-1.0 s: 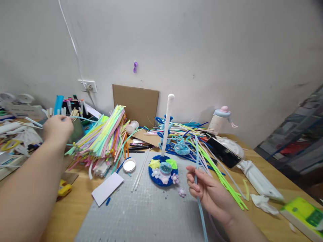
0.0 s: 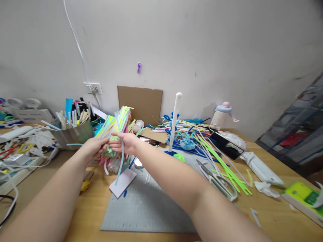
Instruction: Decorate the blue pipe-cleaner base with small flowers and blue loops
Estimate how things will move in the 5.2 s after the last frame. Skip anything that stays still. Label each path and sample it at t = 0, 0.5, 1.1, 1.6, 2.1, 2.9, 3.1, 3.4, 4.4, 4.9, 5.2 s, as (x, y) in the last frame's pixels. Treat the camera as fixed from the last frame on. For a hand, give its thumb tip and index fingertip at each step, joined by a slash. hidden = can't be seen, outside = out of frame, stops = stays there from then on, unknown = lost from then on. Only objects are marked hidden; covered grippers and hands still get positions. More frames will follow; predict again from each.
bunch of light blue pipe cleaners: (122, 156) (120, 152) (157, 194) (213, 210) (241, 194) (240, 188) (241, 189) (244, 190) (223, 162) (213, 170) (213, 171)
right hand: (116, 135)/(111, 135) (111, 135)/(107, 135) (154, 161)/(143, 157) (213, 177)/(205, 170) (255, 161)/(241, 159) (242, 166)/(239, 166) (244, 164)/(239, 168) (251, 163)/(243, 167) (189, 175)/(188, 174) (193, 175)/(193, 175) (193, 177)/(192, 175)

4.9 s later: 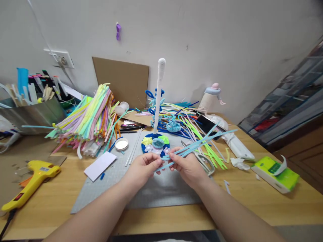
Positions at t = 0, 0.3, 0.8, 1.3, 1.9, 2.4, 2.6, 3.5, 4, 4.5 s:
bunch of light blue pipe cleaners: (191, 148) (191, 149) (193, 152) (194, 149) (185, 153) (189, 153) (184, 140) (182, 135) (166, 139) (162, 210)
left hand: (164, 160)/(162, 165) (163, 159)/(164, 165) (163, 162)/(166, 167) (165, 164)/(165, 168) (166, 167)/(163, 161) (158, 155)/(156, 155) (147, 146)/(146, 147) (139, 141)/(136, 139) (119, 132)/(119, 131) (166, 173)/(164, 174)
right hand: (170, 154)/(171, 154) (171, 156)/(170, 155) (170, 159)/(169, 157) (169, 162)/(168, 160) (166, 161)/(167, 160) (172, 153)/(173, 151) (193, 139)/(193, 139) (218, 127)/(222, 125) (205, 132)/(205, 133) (169, 177)/(168, 179)

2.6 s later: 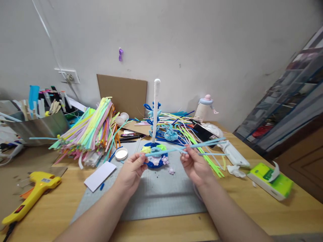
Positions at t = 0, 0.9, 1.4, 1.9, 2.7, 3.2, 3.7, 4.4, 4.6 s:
bunch of light blue pipe cleaners: (179, 149) (178, 144) (163, 149) (159, 216) (161, 203) (162, 211) (162, 218) (161, 228) (151, 219)
left hand: (146, 155)/(145, 156) (139, 150)/(136, 149) (120, 143)/(121, 142) (163, 180)/(161, 181) (165, 181)/(161, 178) (165, 182)/(160, 180) (166, 188)/(162, 186) (164, 189)/(163, 190) (163, 186)/(160, 184)
right hand: (187, 147)/(188, 147) (210, 136)/(214, 134) (198, 142)/(198, 142) (165, 184)/(165, 186) (164, 180)/(162, 180) (163, 185)/(166, 181) (164, 190)/(164, 183) (196, 166)/(201, 169) (199, 171)/(203, 174)

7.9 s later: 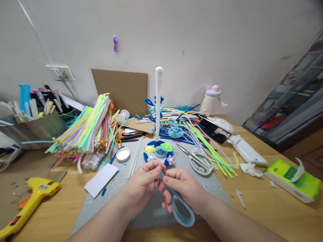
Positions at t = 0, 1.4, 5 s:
bunch of light blue pipe cleaners: (179, 203) (185, 208) hidden
left hand: (161, 165)/(167, 169) (164, 178)/(163, 171) unknown
right hand: (163, 176)/(161, 188) (165, 178)/(166, 192) (208, 138)/(209, 140)

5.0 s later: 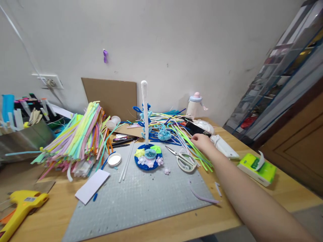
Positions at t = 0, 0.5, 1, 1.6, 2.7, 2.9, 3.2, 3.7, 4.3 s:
bunch of light blue pipe cleaners: hidden hidden hidden (127, 140) (149, 176) (150, 177) (151, 178) (152, 175) (157, 177)
single light blue pipe cleaner: hidden (186, 141) (197, 129) (174, 178) (171, 191) (171, 202) (174, 195) (182, 183) (197, 169)
right hand: (192, 140)/(193, 141) (187, 147)/(188, 148) (197, 131)/(196, 131) (173, 175)/(175, 181) (171, 171)/(165, 171) (174, 175)/(166, 177) (179, 177)/(172, 175) (179, 183)/(179, 171) (204, 158)/(202, 162)

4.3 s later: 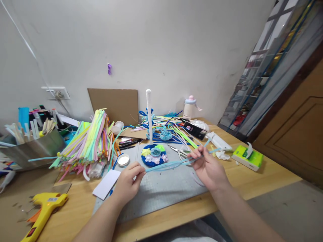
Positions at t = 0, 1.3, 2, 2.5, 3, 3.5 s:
bunch of light blue pipe cleaners: (167, 166) (145, 194) (143, 197) (145, 200) (136, 182) (122, 177)
single light blue pipe cleaner: (198, 156) (158, 186) (151, 187) (153, 189) (153, 182) (146, 181)
left hand: (144, 172)/(146, 176) (136, 161)/(133, 165) (144, 170)/(143, 169) (146, 172)/(145, 172) (120, 158)/(121, 159) (95, 160)/(95, 170)
right hand: (202, 147)/(201, 150) (153, 170)/(156, 175) (145, 174)/(150, 178) (146, 174)/(150, 177) (161, 160)/(161, 166) (168, 166)/(169, 172)

